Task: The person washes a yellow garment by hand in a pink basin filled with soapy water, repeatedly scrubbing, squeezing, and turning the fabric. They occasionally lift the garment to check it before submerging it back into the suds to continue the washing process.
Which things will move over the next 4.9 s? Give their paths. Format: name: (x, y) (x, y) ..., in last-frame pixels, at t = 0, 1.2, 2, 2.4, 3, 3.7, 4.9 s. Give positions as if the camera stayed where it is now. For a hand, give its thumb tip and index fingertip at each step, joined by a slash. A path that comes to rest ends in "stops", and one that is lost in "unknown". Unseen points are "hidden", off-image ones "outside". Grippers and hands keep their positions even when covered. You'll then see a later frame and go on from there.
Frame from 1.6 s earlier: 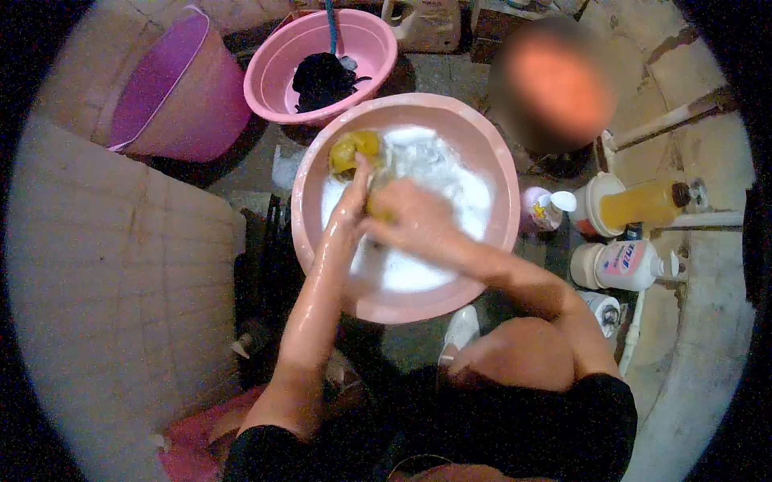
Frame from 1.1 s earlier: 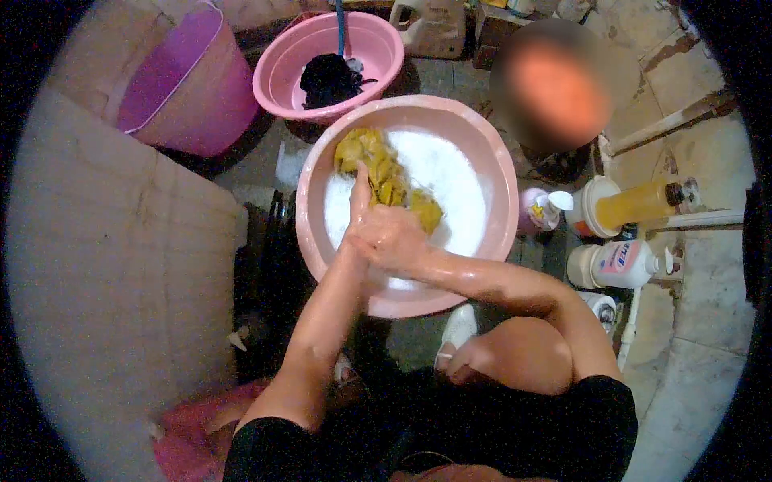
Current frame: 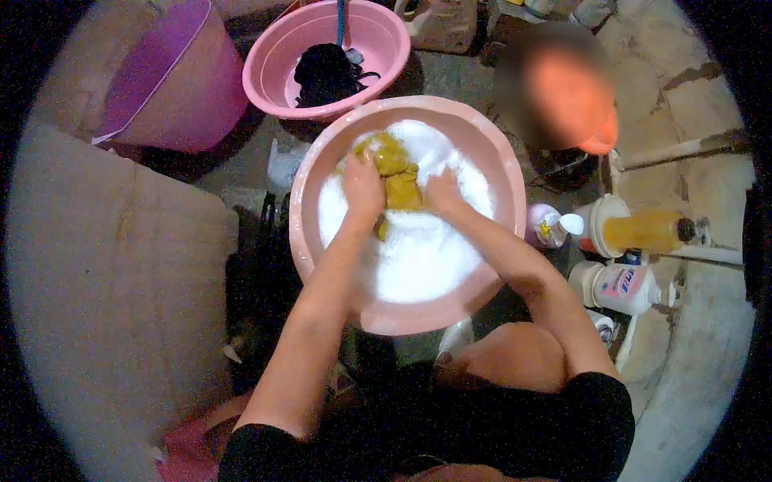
yellow garment: (393, 175) (390, 170) (397, 159) (383, 158) (380, 174) (399, 180) (397, 189)
left hand: (380, 164)/(365, 149) (397, 184)/(418, 181) (398, 147)/(393, 149) (400, 175)/(396, 174) (374, 183)/(392, 181) (411, 197)/(418, 188) (404, 189)/(413, 182)
right hand: (424, 189)/(428, 184) (389, 197)/(395, 201) (430, 139)/(432, 137) (416, 182)/(421, 180) (389, 175)/(390, 179) (408, 182)/(412, 187) (413, 187)/(424, 181)

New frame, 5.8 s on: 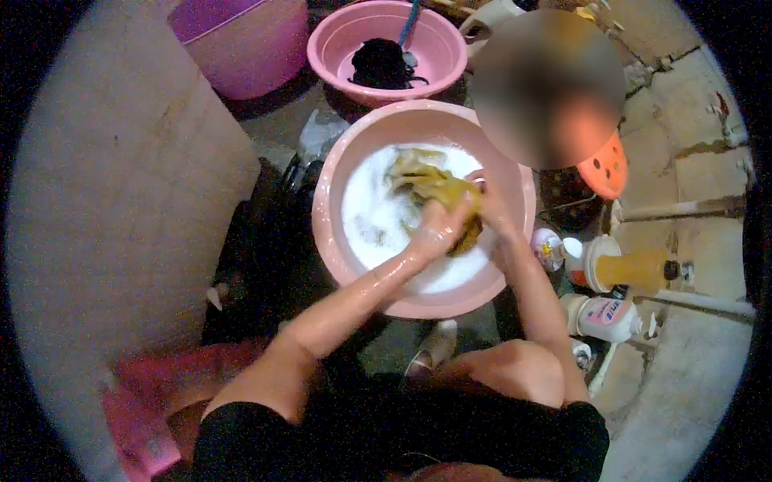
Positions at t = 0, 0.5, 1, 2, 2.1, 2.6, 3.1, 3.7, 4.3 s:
yellow garment: (443, 193) (426, 186) (468, 222) (417, 217) (419, 214) (434, 209) (439, 235) (470, 160) (454, 206)
left hand: (477, 198)/(473, 187) (413, 211)/(407, 179) (409, 176)/(406, 169) (397, 178)/(396, 172) (394, 178)/(387, 169) (422, 214)/(435, 178) (411, 182)/(411, 170) (432, 146)/(436, 135) (400, 164)/(427, 164)
right hand: (468, 182)/(465, 183) (435, 201)/(442, 176) (456, 183)/(460, 182) (427, 203)/(432, 200) (430, 185)/(435, 189) (433, 202)/(433, 187) (427, 171)/(430, 173) (529, 122)/(519, 122) (413, 187)/(408, 183)

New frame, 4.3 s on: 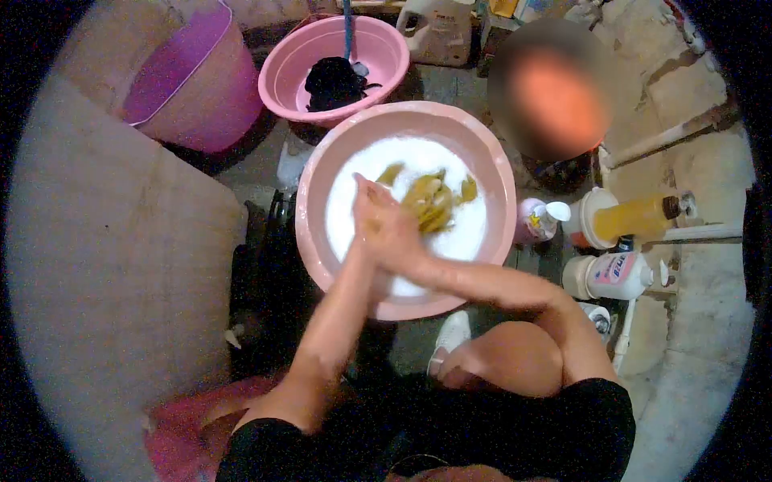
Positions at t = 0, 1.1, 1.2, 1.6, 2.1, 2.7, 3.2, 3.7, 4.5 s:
yellow garment: (422, 202) (407, 198) (405, 194) (404, 231) (410, 214) (414, 204) (385, 189) (402, 198) (426, 206)
left hand: (363, 176)/(389, 169) (357, 141)/(366, 146) (382, 153)/(380, 157) (377, 177)/(373, 173) (367, 171)/(385, 175) (364, 190)/(383, 191) (330, 126)/(379, 123) (403, 181)/(409, 176) (409, 178)/(416, 180)
right hand: (372, 197)/(369, 193) (426, 176)/(435, 184) (418, 173)/(431, 181) (400, 175)/(403, 174) (363, 208)/(361, 194) (374, 197)/(380, 182) (380, 169)/(375, 130) (382, 209)/(389, 201) (415, 178)/(424, 174)

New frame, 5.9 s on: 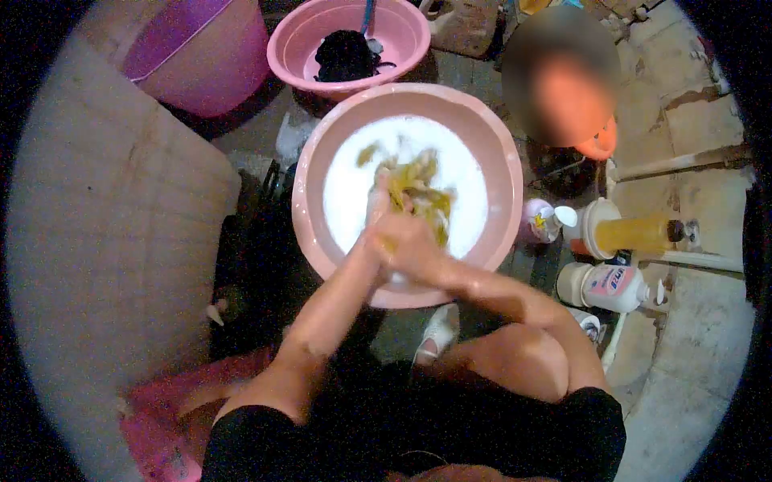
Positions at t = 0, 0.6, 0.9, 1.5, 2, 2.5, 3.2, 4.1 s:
yellow garment: (413, 199) (439, 194) (422, 203) (420, 195) (390, 180) (406, 207) (411, 196) (422, 159)
left hand: (392, 169)/(416, 168) (419, 175)/(425, 191) (397, 186)/(410, 181) (387, 168)/(401, 167) (418, 177)/(405, 170) (390, 123)/(403, 138) (399, 164)/(419, 167) (372, 139)/(378, 152)
right hand: (383, 225)/(387, 222) (453, 160)/(459, 156) (391, 209)/(394, 198) (446, 144)/(448, 159) (425, 188)/(430, 184) (399, 154)/(407, 149) (413, 161)/(417, 169) (475, 140)/(470, 124)

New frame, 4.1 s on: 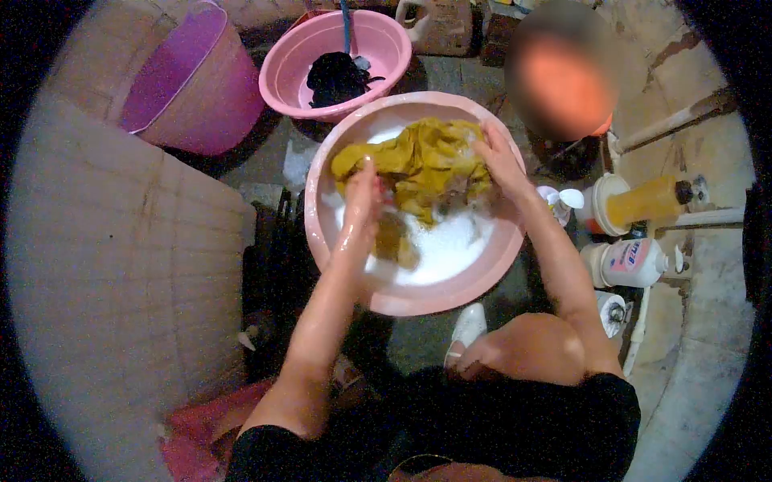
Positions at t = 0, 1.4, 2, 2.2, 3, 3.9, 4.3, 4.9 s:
yellow garment: (420, 166) (404, 174) (384, 169) (380, 163) (410, 168) (397, 169) (408, 162) (396, 176)
left hand: (369, 155)/(378, 165) (366, 144)/(372, 145) (403, 182)/(393, 171) (397, 181)/(389, 172) (370, 161)/(370, 141) (383, 189)/(388, 174) (378, 168)/(379, 143) (381, 191)/(391, 179)
right hand: (467, 138)/(461, 124) (441, 149)/(448, 149) (443, 212)/(437, 201) (449, 192)/(442, 178) (473, 184)/(468, 169) (471, 202)/(471, 200) (450, 157)/(445, 142) (386, 207)/(388, 206)

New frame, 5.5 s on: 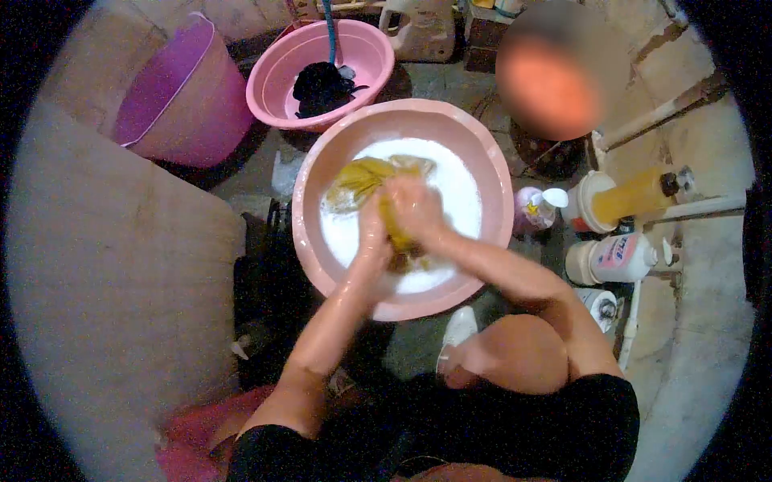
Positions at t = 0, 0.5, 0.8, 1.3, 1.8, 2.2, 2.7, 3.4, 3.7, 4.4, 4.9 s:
yellow garment: (380, 193) (397, 170) (377, 186) (385, 168) (385, 190) (366, 190) (359, 195) (386, 167) (378, 171) (404, 180) (394, 189)
left hand: (380, 185)/(394, 184) (378, 156)/(363, 141) (394, 192)/(393, 174) (395, 161)/(397, 168) (379, 170)/(400, 171) (370, 179)/(386, 174) (378, 189)/(393, 188) (385, 205)/(371, 191) (373, 183)/(380, 197) (396, 183)/(369, 155) (380, 204)/(380, 201)
right hand: (386, 197)/(390, 200) (430, 148)/(433, 144) (423, 184)/(424, 168) (416, 148)/(419, 147) (393, 176)/(399, 178) (374, 191)/(380, 196) (378, 184)/(384, 192) (417, 244)/(415, 234) (408, 165)/(397, 156) (431, 164)/(439, 163) (409, 195)/(415, 189)

